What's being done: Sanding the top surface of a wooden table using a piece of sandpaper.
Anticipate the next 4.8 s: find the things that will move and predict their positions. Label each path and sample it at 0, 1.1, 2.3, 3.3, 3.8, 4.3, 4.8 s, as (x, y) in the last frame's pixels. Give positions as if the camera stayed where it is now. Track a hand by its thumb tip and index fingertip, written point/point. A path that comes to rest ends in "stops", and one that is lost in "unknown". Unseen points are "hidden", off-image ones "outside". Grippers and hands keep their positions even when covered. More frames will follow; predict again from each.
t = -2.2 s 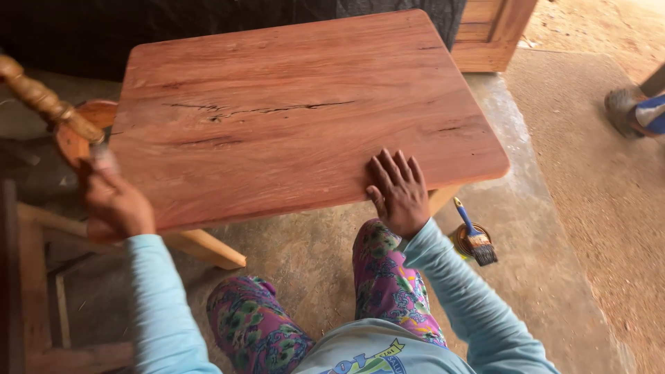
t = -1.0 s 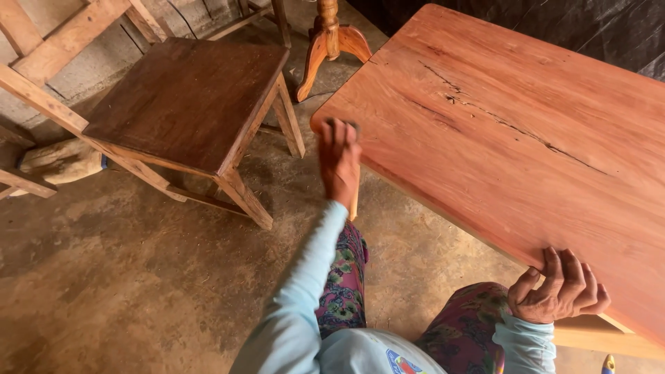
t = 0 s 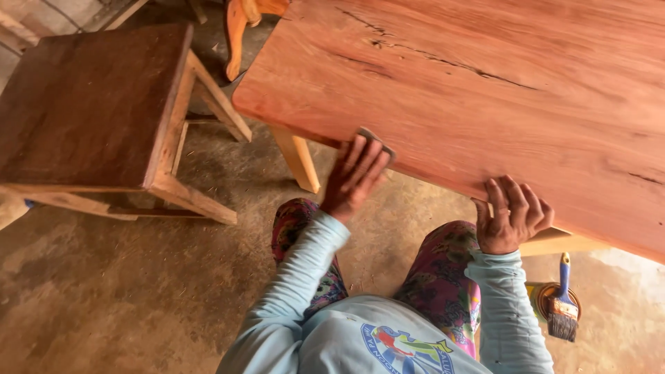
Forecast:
folded dark sandpaper: (374, 146) (347, 133) (308, 97) (311, 81) (314, 99) (318, 80) (319, 40)
left hand: (376, 169)/(377, 147) (364, 151)/(360, 131) (316, 106)/(309, 92) (324, 97)/(318, 80) (324, 115)/(319, 99) (330, 93)/(327, 77) (324, 23)/(327, 19)
right hand: (473, 197)/(492, 181) (495, 202)/(499, 184) (507, 206)/(512, 189) unknown

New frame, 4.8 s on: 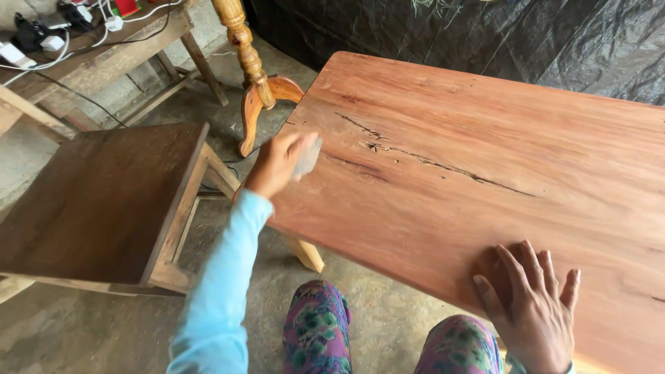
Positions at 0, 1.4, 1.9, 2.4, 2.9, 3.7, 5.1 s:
folded dark sandpaper: (308, 156) (362, 128) (368, 135) (363, 133) (368, 137) (314, 120) (290, 157)
left hand: (311, 143)/(316, 137) (362, 135)/(367, 135) (368, 142)/(374, 139) (366, 140)/(370, 136) (366, 139)/(371, 134) (307, 120)/(313, 112) (287, 173)/(290, 146)
right hand: (476, 284)/(501, 247) (471, 283)/(499, 250) (473, 286)/(498, 252) (472, 286)/(498, 253) (473, 287)/(498, 253) (476, 292)/(500, 256) (494, 278)/(521, 243)

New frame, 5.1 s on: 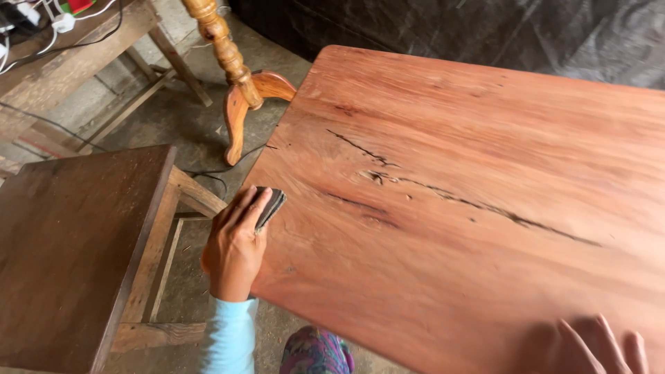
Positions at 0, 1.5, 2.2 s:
folded dark sandpaper: (267, 206) (239, 235) (250, 275)
left hand: (266, 218)/(266, 187) (238, 234)/(238, 217) outside
right hand: (550, 353)/(585, 303) outside outside/(320, 348)

